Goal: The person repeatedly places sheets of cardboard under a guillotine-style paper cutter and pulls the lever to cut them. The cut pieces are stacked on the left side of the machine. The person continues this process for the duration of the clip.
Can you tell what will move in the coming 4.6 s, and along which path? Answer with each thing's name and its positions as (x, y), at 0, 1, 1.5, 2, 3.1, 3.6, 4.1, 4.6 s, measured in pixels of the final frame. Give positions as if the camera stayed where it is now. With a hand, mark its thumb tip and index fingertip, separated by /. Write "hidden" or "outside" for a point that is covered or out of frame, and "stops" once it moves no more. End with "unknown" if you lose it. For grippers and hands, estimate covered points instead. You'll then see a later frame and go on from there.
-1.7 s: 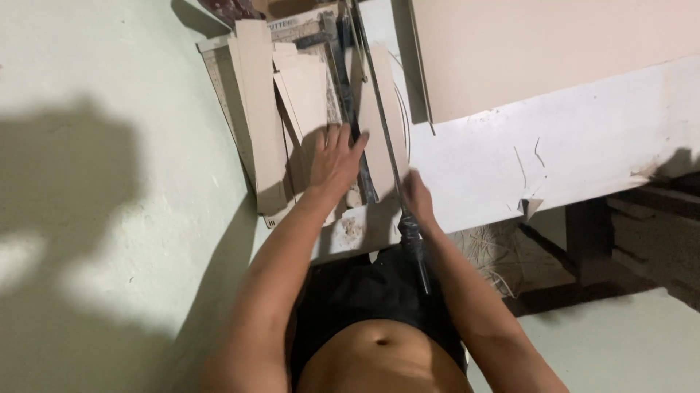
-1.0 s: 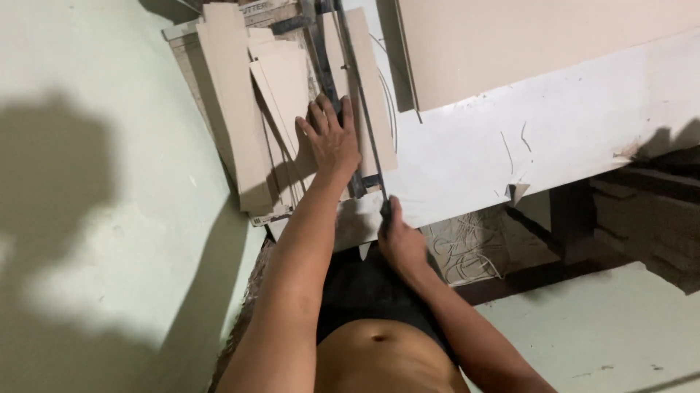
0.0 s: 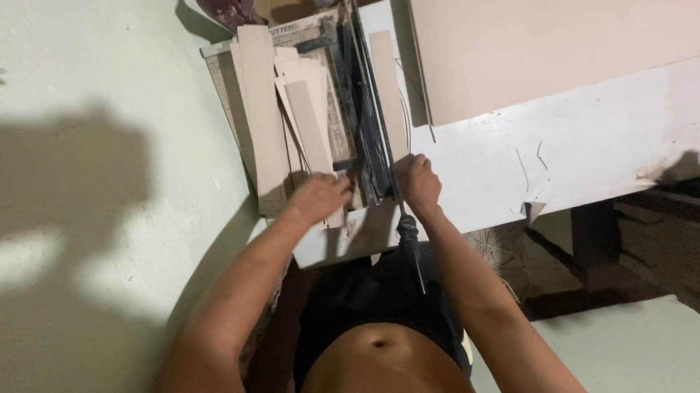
black-handled cutter blade lever: (388, 151) (388, 151) (387, 155) (392, 165) (390, 149) stops
large beige cardboard sheet: (558, 46) (558, 46) (558, 46) (558, 46) (558, 46) (558, 46) (647, 15) (630, 51)
beige cardboard strip: (389, 100) (364, 106) (369, 112) (369, 113) (309, 127) (318, 122) (314, 127) (314, 127)
left hand: (337, 200)/(341, 199) (369, 158)/(362, 118) (369, 167)/(362, 117) (381, 158)/(378, 150) (340, 132)/(296, 114) (332, 123)/(310, 87) (437, 96)/(430, 69) (375, 176)/(366, 152)
right hand: (406, 175)/(415, 167) (377, 147)/(378, 139) (388, 248)/(409, 210) (401, 267)/(421, 217) (508, 245)/(514, 217) (503, 87)/(499, 107) (533, 88)/(526, 104) (539, 95)/(524, 115)

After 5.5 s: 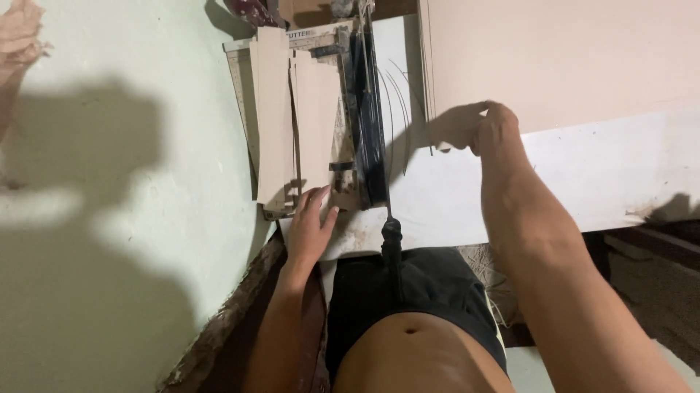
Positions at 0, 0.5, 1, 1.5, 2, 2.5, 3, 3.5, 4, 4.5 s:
large beige cardboard sheet: (563, 63) (564, 53) (531, 107) (495, 111) (536, 110) (525, 123) (515, 128) (524, 125) (524, 125) (525, 134)
beige cardboard strip: hidden hidden hidden hidden hidden hidden hidden (376, 118) (366, 137) (320, 132)
left hand: (335, 205)/(328, 185) (341, 194)/(334, 171) (329, 206)/(324, 188) (329, 257)/(325, 242) (349, 219)/(346, 200) (370, 165)/(366, 129) (375, 172)/(363, 112) (370, 173)/(367, 118) (378, 183)/(377, 177) (351, 180)/(360, 159)
right hand: (492, 100)/(487, 127) (516, 124)/(502, 124) (457, 193)/(463, 197) (375, 229)/(381, 201) (455, 178)/(459, 182) (441, 181)/(440, 181) (438, 172)/(429, 185) (384, 250)/(402, 213) (439, 201)/(462, 202) (446, 192)/(450, 190)

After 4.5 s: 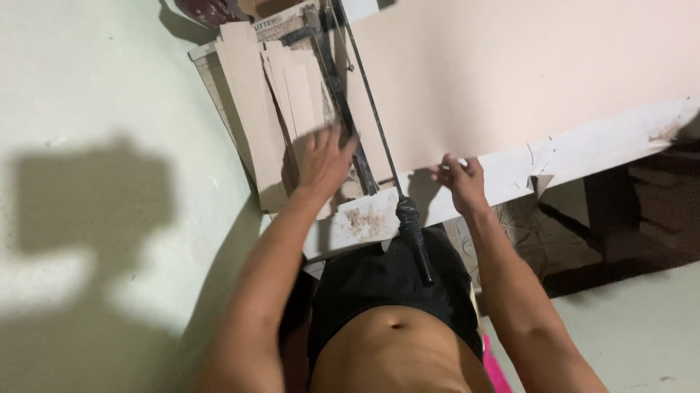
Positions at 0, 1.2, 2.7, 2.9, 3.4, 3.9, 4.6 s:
large beige cardboard sheet: (525, 74) (526, 75) (526, 75) (526, 75) (546, 65) (532, 62) (532, 62)
beige cardboard strip: hidden (358, 116) (307, 121) (307, 121) hidden hidden hidden
beige cardboard strip: hidden hidden (361, 100) (355, 107) (307, 118) stops
left hand: (350, 166)/(354, 142) (378, 167)/(373, 160) (378, 149)/(365, 124) (386, 160)/(382, 171) (351, 159)/(352, 132) (372, 157)/(353, 103) (387, 157)/(385, 161)
right hand: (452, 156)/(455, 153) (437, 176)/(442, 183) (399, 229)/(411, 205) (459, 161)/(464, 171) (459, 156)/(466, 152) (415, 215)/(430, 162) (455, 169)/(460, 180)

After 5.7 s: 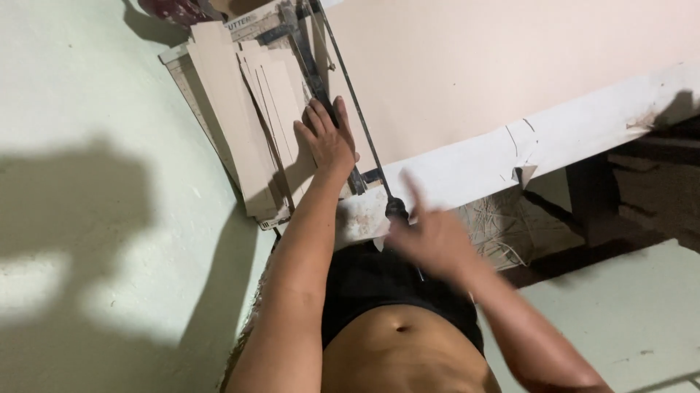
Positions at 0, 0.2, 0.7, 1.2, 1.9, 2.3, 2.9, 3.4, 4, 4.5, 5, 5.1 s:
large beige cardboard sheet: (509, 60) (509, 60) (509, 60) (515, 65) (516, 61) (516, 61) (531, 56) (514, 65) (513, 68) (513, 68) (498, 61) (499, 64)
beige cardboard strip: hidden (337, 91) (348, 117) (286, 120) (283, 112) (283, 112) hidden hidden hidden hidden hidden hidden
beige cardboard strip: hidden hidden hidden hidden hidden (338, 84) (292, 110) (283, 104) (283, 104) (283, 104) hidden hidden
beige cardboard strip: hidden hidden hidden hidden hidden hidden hidden hidden (344, 92) (324, 119) (284, 104) (284, 104)
left hand: (355, 158)/(336, 101) (355, 157)/(337, 99) (378, 174)/(377, 171) (325, 180)/(331, 170) (359, 161)/(337, 113) (354, 153)/(339, 105) (337, 188)/(336, 196) (362, 152)/(339, 113) (356, 155)/(339, 100) (355, 182)/(354, 189) (353, 153)/(341, 119) (361, 154)/(338, 107)
right hand: (385, 216)/(405, 169) (391, 220)/(394, 185) (449, 161)/(449, 158) (453, 159)/(459, 163) (408, 172)/(414, 169) (390, 217)/(400, 187) (466, 135)/(474, 140) (436, 150)/(437, 148) (397, 220)/(397, 182) (454, 144)/(482, 144) (436, 144)/(441, 141) (435, 144)/(436, 143)

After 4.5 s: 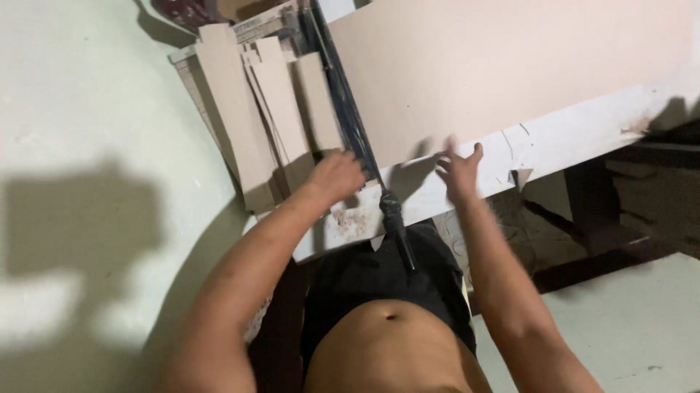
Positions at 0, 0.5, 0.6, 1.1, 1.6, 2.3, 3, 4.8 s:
large beige cardboard sheet: (509, 63) (490, 60) (491, 63) (496, 50) (496, 50) (479, 54) stops
beige cardboard strip: (322, 115) (283, 98) (283, 98) (283, 98) (283, 98) hidden hidden hidden
beige cardboard strip: hidden hidden hidden (338, 87) (342, 94) (282, 98) (282, 98) hidden
left hand: (352, 177)/(350, 184) (349, 146)/(338, 114) (357, 148)/(335, 103) (353, 153)/(335, 97) (370, 162)/(366, 166) (357, 147)/(334, 101) (353, 147)/(349, 101) (352, 132)/(353, 133)
right hand: (448, 140)/(476, 142) (431, 142)/(436, 139) (430, 141)/(431, 141) (387, 219)/(391, 183) (432, 167)/(445, 157) (430, 137)/(428, 142) (386, 221)/(399, 181) (413, 196)/(419, 181)

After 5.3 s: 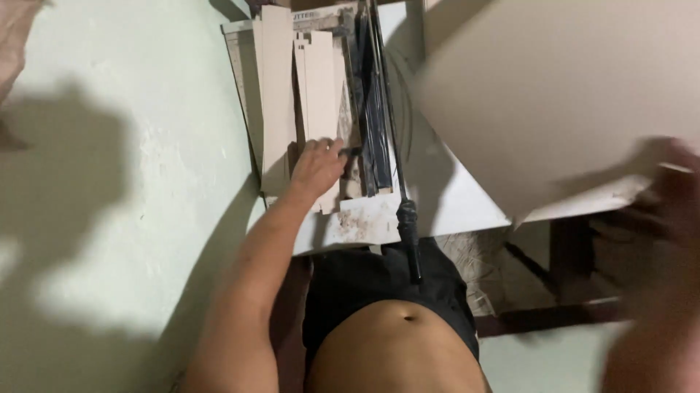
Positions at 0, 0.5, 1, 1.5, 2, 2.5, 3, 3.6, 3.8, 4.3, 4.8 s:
large beige cardboard sheet: (569, 98) (561, 80) (555, 64) (515, 106) (497, 101) (507, 98) (507, 98) (490, 98) (495, 93) (495, 93) (497, 103)
beige cardboard strip: hidden hidden hidden hidden hidden hidden (374, 113) (322, 92) (322, 92) (322, 92) hidden
beige cardboard strip: hidden hidden hidden hidden hidden hidden hidden hidden hidden (379, 103) (327, 104)
left hand: (337, 170)/(337, 163) (344, 134)/(310, 104) (342, 136)/(315, 103) (362, 171)/(359, 142) (384, 159)/(377, 111) (377, 158)/(370, 109) (393, 166)/(387, 177) (381, 154)/(375, 107) (377, 155)/(367, 110) (385, 161)/(378, 114) (334, 166)/(340, 170)

